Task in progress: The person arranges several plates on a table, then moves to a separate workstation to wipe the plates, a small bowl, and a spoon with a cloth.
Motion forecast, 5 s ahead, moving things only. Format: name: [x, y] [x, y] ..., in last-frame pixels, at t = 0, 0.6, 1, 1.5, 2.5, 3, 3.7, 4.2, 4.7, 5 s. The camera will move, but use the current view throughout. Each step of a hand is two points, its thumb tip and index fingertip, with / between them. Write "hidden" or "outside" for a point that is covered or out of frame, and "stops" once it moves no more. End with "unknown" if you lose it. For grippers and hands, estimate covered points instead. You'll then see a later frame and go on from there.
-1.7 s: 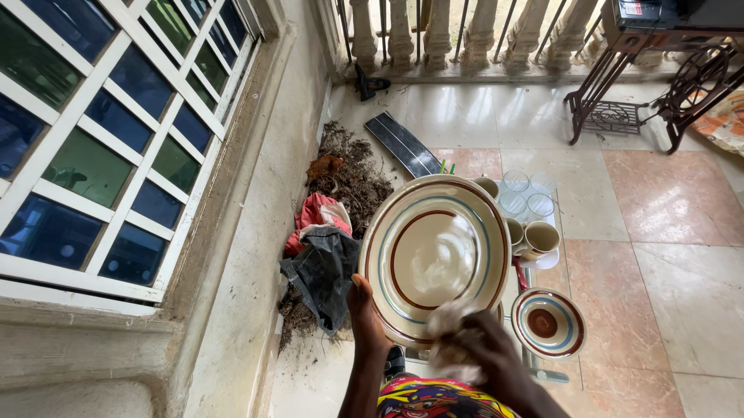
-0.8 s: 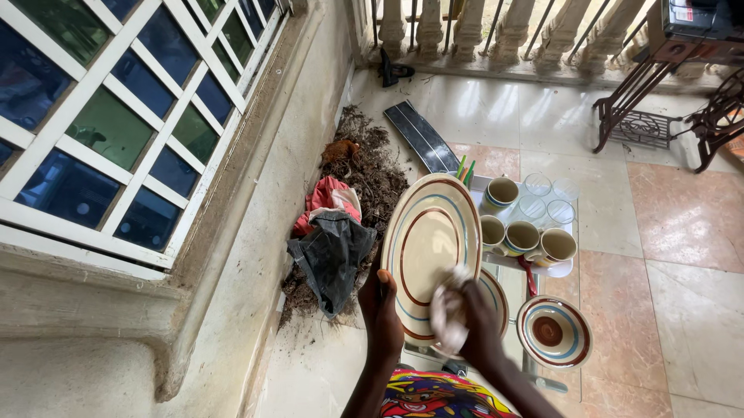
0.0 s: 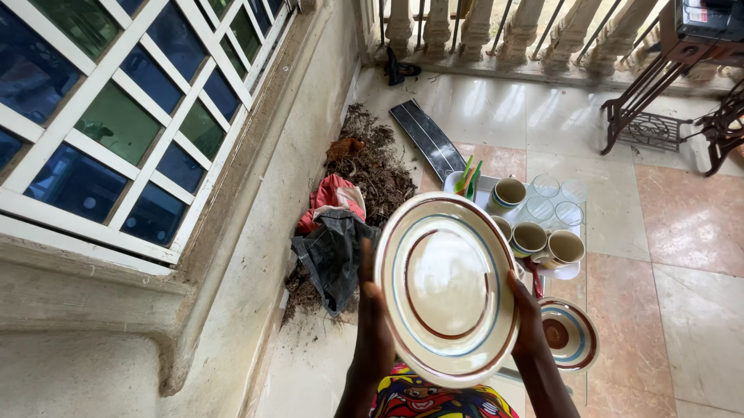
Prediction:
cream plate with brown and blue rings: [446, 287] [501, 312] [534, 291] [510, 269] [510, 279] [489, 281] [486, 268] [485, 262] [444, 243] [437, 242]
off-white wiping cloth: [490, 330] [512, 342] [575, 285] [497, 337] [544, 240] [510, 248] hidden hidden [492, 235] [452, 309]
left hand: [368, 284]/[373, 244] [496, 342]/[462, 319] [509, 312]/[487, 323] [448, 261]/[445, 297] [478, 269]/[465, 302] [475, 268]/[464, 303] [542, 348]/[504, 327] [414, 249]/[431, 238] [394, 243]/[411, 240] [386, 245]/[396, 235]
right hand: [514, 277]/[493, 273] [516, 293]/[483, 296] [554, 289]/[556, 278] [484, 368]/[497, 339] [516, 270]/[557, 212] [493, 267]/[517, 234] [563, 293]/[517, 280] [569, 293]/[538, 278] [487, 271]/[488, 232] [470, 319]/[463, 294]

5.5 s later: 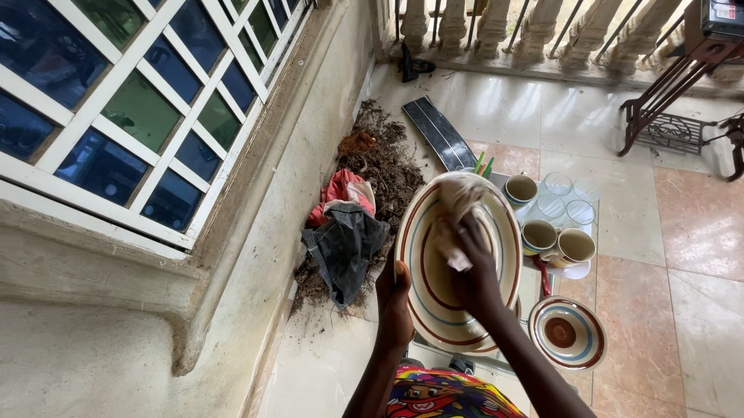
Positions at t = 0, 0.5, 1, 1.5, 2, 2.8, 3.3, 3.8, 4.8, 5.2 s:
cream plate with brown and blue rings: [457, 262] [425, 234] [409, 249] [382, 273] [382, 279] [458, 299] [465, 300] [470, 302] [491, 306] [491, 307]
deep cream plate with brown and blue rings: [509, 302] [509, 302] [484, 297] [482, 293] [498, 302] [601, 329] [608, 324] [622, 326] [641, 347] [616, 336]
off-white wiping cloth: [458, 215] [482, 368] [503, 372] [501, 372] [521, 397] outside outside outside outside outside
left hand: [400, 264]/[416, 259] [349, 253]/[368, 236] [329, 269]/[346, 252] [313, 291]/[326, 277] [327, 291]/[334, 281] [411, 287]/[425, 286] [417, 287]/[431, 286] [420, 290]/[432, 289] [444, 291]/[433, 302] [466, 286]/[444, 290]
right hand: [457, 254]/[459, 216] [497, 355]/[492, 363] [507, 339]/[512, 360] [501, 340]/[514, 350] [532, 369]/[522, 367] outside outside outside outside outside

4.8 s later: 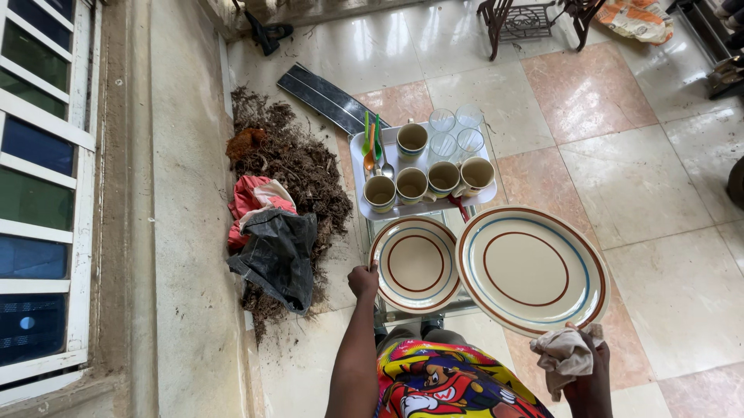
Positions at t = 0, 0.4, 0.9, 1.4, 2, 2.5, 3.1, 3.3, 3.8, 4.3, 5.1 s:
cream plate with brown and blue rings: [415, 264] [409, 273] hidden hidden hidden hidden hidden [396, 337] stops
deep cream plate with brown and blue rings: [529, 269] [494, 271] [444, 282] [408, 263] [372, 239] [389, 239] [383, 247] [387, 247] [408, 261] [482, 288] [492, 282]
off-white wiping cloth: [565, 354] [542, 350] [538, 326] [440, 207] [437, 294] [354, 265] [424, 302] [447, 189] [467, 302] [524, 248] [508, 265]
left hand: [377, 260]/[372, 275] [390, 252]/[374, 261] [361, 267]/[391, 250] [339, 267]/[365, 242] [307, 267]/[318, 246] [324, 272]/[334, 249] [312, 283]/[326, 255] [329, 279]/[348, 260] [337, 284]/[356, 258] [415, 297]/[429, 262] [423, 284]/[435, 253]
right hand: [579, 340]/[572, 327] [550, 320]/[553, 332] [531, 290]/[521, 283] [452, 240]/[448, 205] [463, 252]/[452, 242] [392, 316]/[374, 290] [427, 324]/[413, 288] [422, 196]/[436, 181] [468, 310]/[459, 293] [507, 251]/[516, 237] [494, 262]/[503, 257]

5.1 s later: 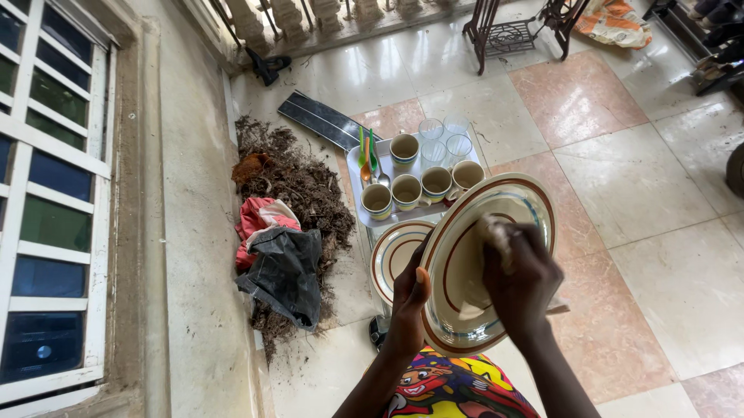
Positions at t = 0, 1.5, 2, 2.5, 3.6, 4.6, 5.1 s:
deep cream plate with brown and blue rings: [486, 264] [466, 239] [456, 242] [414, 236] [446, 270] [476, 239] [468, 215]
off-white wiping cloth: [496, 240] [461, 310] [488, 180] [451, 292] [528, 306] [503, 275] [462, 262]
left hand: [422, 268]/[432, 241] [377, 269]/[408, 250] [372, 267]/[396, 243] [344, 264]/[362, 247] [413, 303]/[399, 240] [497, 276]/[466, 278] [435, 235]/[438, 255]
right hand: [484, 239]/[492, 233] [452, 328]/[436, 309] [497, 200]/[487, 172] [443, 310]/[432, 298] [490, 247]/[476, 243] [520, 225]/[512, 217] [457, 279]/[463, 264]

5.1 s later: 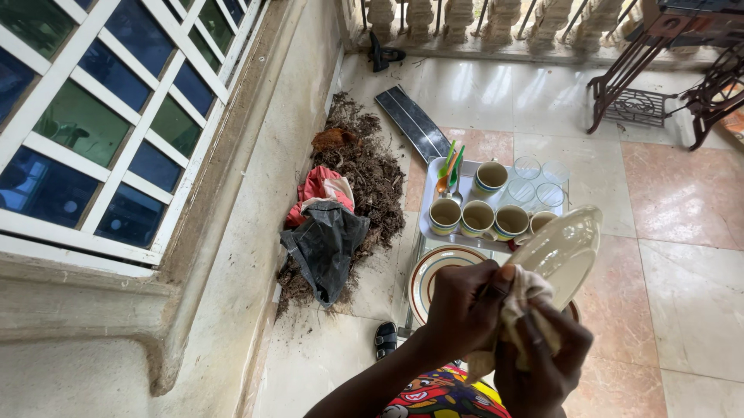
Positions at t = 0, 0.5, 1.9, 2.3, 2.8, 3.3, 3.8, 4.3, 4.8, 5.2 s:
deep cream plate with brown and blue rings: [551, 265] [544, 265] [514, 280] [529, 266] [514, 235] [506, 230] [497, 227] [468, 256] [469, 255] [444, 263]
off-white wiping cloth: [521, 308] [533, 354] [545, 254] [519, 317] [544, 256] [522, 279] [524, 278] [526, 328] [550, 289] [569, 258]
left hand: [509, 270]/[501, 291] [489, 254]/[466, 287] [492, 289]/[465, 319] [498, 282]/[471, 313] [523, 268]/[496, 295] [508, 271]/[486, 293] [517, 259]/[494, 268] [507, 301]/[476, 294] [367, 243]/[409, 230] [356, 263]/[394, 250]
right hand: [508, 322]/[522, 309] [537, 356]/[537, 344] [543, 249]/[558, 241] [540, 279]/[533, 279] [535, 258]/[546, 246] [495, 241]/[494, 241] [552, 239]/[521, 234] [540, 274]/[527, 268] [551, 273]/[537, 265] [606, 254]/[588, 244]

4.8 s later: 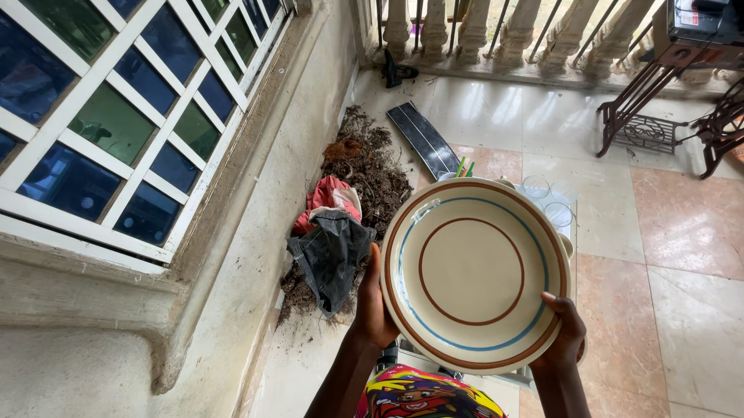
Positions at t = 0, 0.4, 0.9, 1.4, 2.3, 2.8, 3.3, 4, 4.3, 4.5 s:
deep cream plate with brown and blue rings: [473, 273] [447, 279] [473, 272] [442, 272] [448, 284] [455, 311] [459, 331] [452, 332] [450, 326] [447, 326]
off-white wiping cloth: [553, 313] [574, 283] [432, 290] [450, 293] [476, 349] [507, 387] [508, 400] [504, 383] [500, 376] [495, 385]
left hand: [372, 253]/[415, 244] [360, 273]/[398, 262] [399, 282]/[427, 283] [378, 285]/[389, 298] [397, 278]/[401, 302] [383, 283]/[415, 286] [400, 297]/[405, 309] [402, 316]/[401, 319] [404, 310]/[400, 306] [403, 305]/[400, 303]
right hand: [554, 297]/[540, 288] [611, 282]/[593, 271] [419, 310]/[423, 284] [448, 307]/[457, 293] [487, 365]/[483, 347] [526, 313]/[512, 309] [527, 335]/[514, 333] [505, 329]/[511, 336] [500, 327]/[508, 336] [495, 335]/[504, 347]

